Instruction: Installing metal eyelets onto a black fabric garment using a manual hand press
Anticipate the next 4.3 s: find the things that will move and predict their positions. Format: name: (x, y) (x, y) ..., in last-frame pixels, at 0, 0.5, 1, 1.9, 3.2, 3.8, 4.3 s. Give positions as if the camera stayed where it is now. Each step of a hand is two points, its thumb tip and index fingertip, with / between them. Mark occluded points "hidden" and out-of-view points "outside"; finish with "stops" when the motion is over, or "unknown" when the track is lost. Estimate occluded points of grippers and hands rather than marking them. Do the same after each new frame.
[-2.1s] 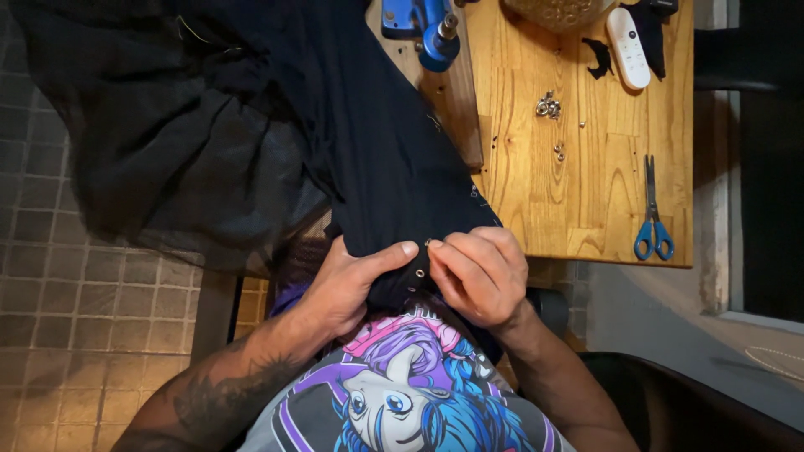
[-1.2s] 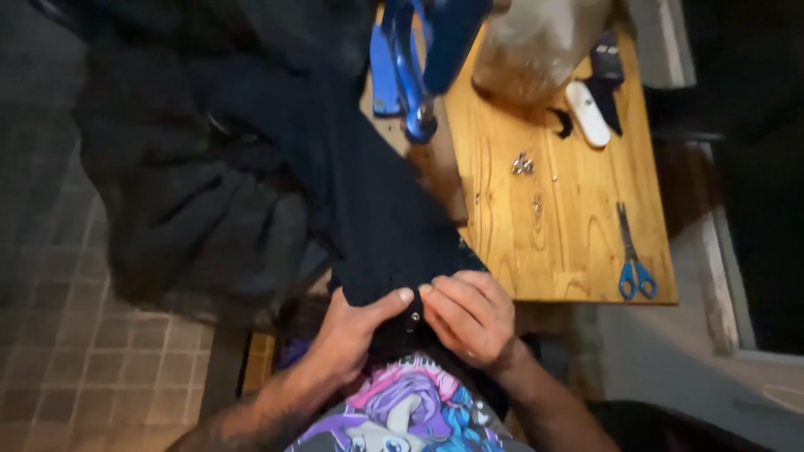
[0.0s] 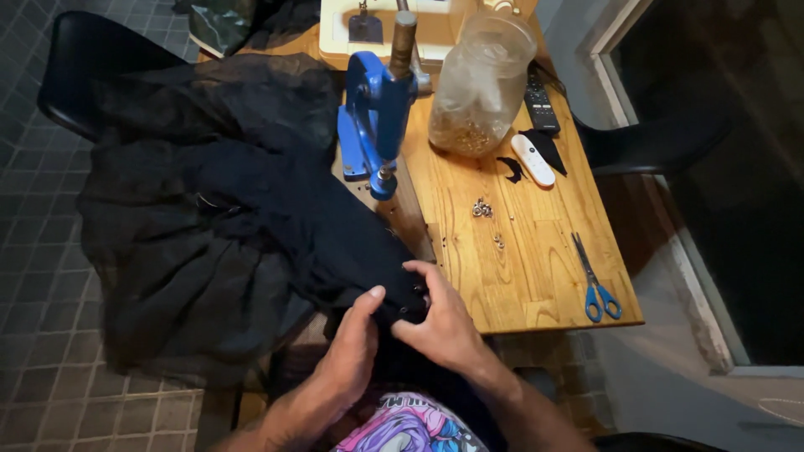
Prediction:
left hand: (379, 290)/(412, 286) (391, 290)/(398, 327) (386, 305)/(386, 334) (395, 317)/(402, 304) (424, 337)/(416, 302) (437, 351)/(419, 294) (405, 293)/(383, 267)
right hand: (399, 322)/(405, 265) (418, 293)/(399, 266) (423, 303)/(406, 276) (404, 343)/(401, 306) (415, 314)/(406, 270) (423, 292)/(416, 278) (422, 283)/(421, 269)

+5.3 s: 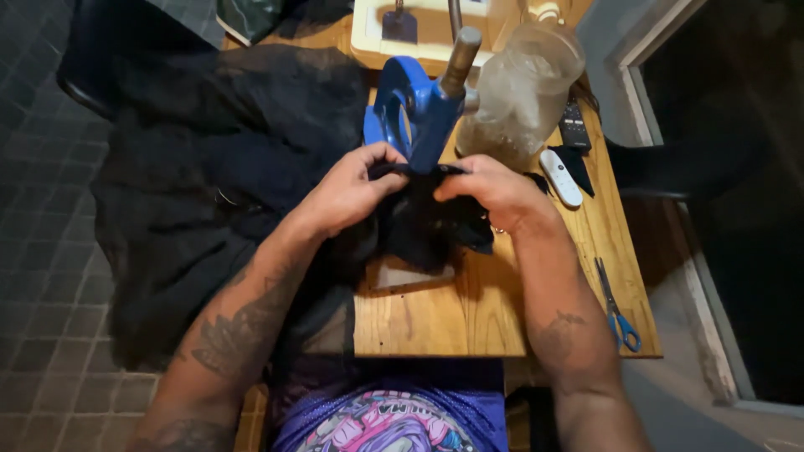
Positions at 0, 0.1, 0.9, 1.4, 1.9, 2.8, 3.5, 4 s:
left hand: (406, 178)/(409, 170) (408, 176)/(409, 172) (404, 158)/(402, 159) (401, 159)/(398, 164) (398, 159)/(398, 157) (411, 179)/(400, 152) (420, 180)/(399, 144) (415, 182)/(403, 149)
right hand: (432, 198)/(437, 192) (432, 199)/(437, 192) (418, 184)/(427, 176) (419, 182)/(411, 169) (418, 180)/(412, 166) (419, 179)/(419, 170) (410, 177)/(420, 166) (409, 182)/(415, 159)

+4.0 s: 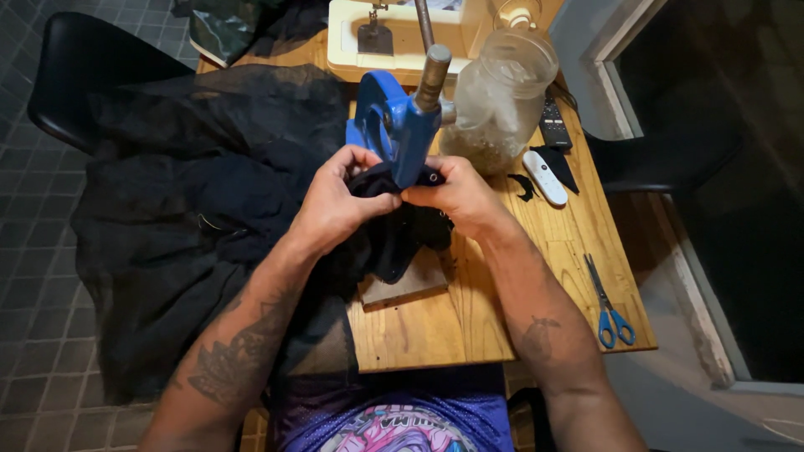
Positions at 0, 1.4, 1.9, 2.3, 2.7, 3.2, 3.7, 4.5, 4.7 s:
left hand: (399, 199)/(385, 166) (379, 170)/(376, 172) (398, 201)/(381, 173) (397, 204)/(382, 173) (397, 203)/(382, 170) (395, 209)/(379, 169) (393, 212)/(367, 159) (391, 200)/(386, 189) (393, 197)/(390, 189)
right hand: (393, 199)/(397, 175) (398, 200)/(394, 185) (408, 203)/(406, 190) (416, 163)/(411, 177) (416, 169)/(408, 171) (398, 204)/(404, 194) (395, 204)/(400, 183) (399, 196)/(409, 188) (398, 196)/(405, 188)

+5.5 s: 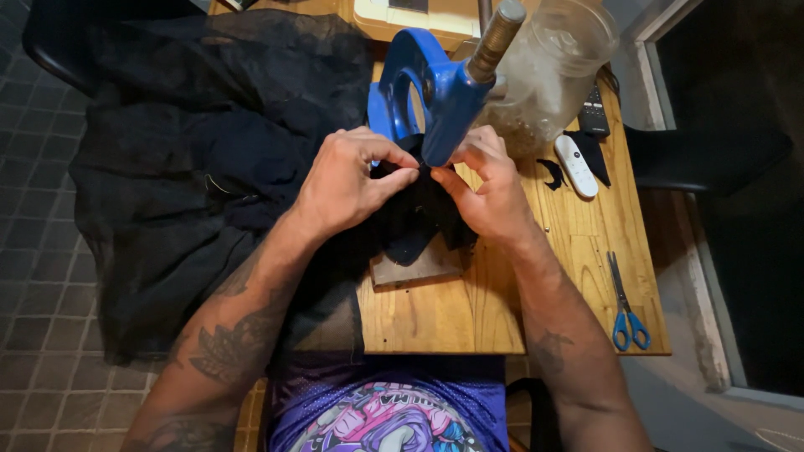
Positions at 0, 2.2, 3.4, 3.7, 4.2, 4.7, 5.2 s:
black garment with tulle skirt: (251, 187) (238, 196) (249, 192) stops
hand press lever with blue grip: (485, 8) outside (691, 169) (743, 180) outside outside outside
left hand: (411, 172)/(412, 169) (423, 182)/(419, 169) (428, 187)/(415, 176) (428, 187)/(416, 178) (425, 187)/(415, 178) (416, 195)/(396, 113) (420, 176)/(408, 146)
right hand: (426, 171)/(440, 166) outside outside/(690, 292) outside/(687, 285) outside outside (427, 173)/(422, 145)

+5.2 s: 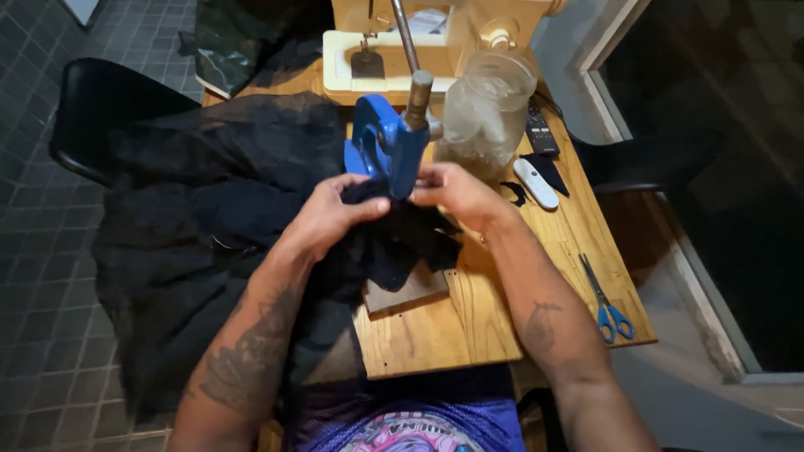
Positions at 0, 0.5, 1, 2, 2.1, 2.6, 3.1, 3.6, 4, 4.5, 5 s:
black garment with tulle skirt: (251, 244) (253, 246) (258, 258) (271, 258) (272, 257) (272, 258) (273, 256) (273, 262) stops
left hand: (396, 207)/(383, 185) (399, 228)/(393, 215) (379, 309)/(407, 283) (352, 345)/(353, 334) (355, 348)/(355, 339) (397, 364)/(383, 347) (438, 380)/(462, 385) (436, 364)/(440, 340) (443, 361)/(435, 328) (443, 367)/(421, 320) (424, 364)/(412, 331)
right hand: (401, 203)/(393, 181) (409, 226)/(409, 214) (429, 315)/(430, 290) (493, 329)/(490, 324) (493, 333)/(489, 328) (486, 375)/(489, 371) (500, 438)/(492, 425) (486, 445)/(477, 439) outside/(463, 428) (448, 359)/(447, 359) (466, 348)/(463, 351)

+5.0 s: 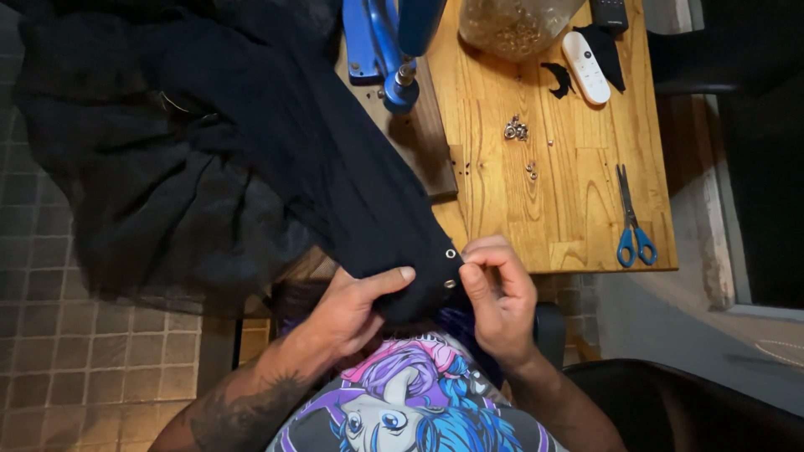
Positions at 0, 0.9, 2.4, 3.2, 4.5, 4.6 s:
black garment with tulle skirt: (226, 134) (221, 135) (216, 135) (219, 136) (213, 142) (212, 142)
left hand: (417, 272)/(407, 234) (424, 272)/(388, 222) (406, 265)/(372, 213) (397, 234)/(371, 203) (334, 235)/(352, 276) (356, 243)/(377, 299)
right hand: (468, 262)/(464, 264) (440, 248)/(438, 268) (417, 255)/(418, 252) (443, 231)/(451, 223) (376, 339)/(424, 267) (404, 328)/(435, 268)

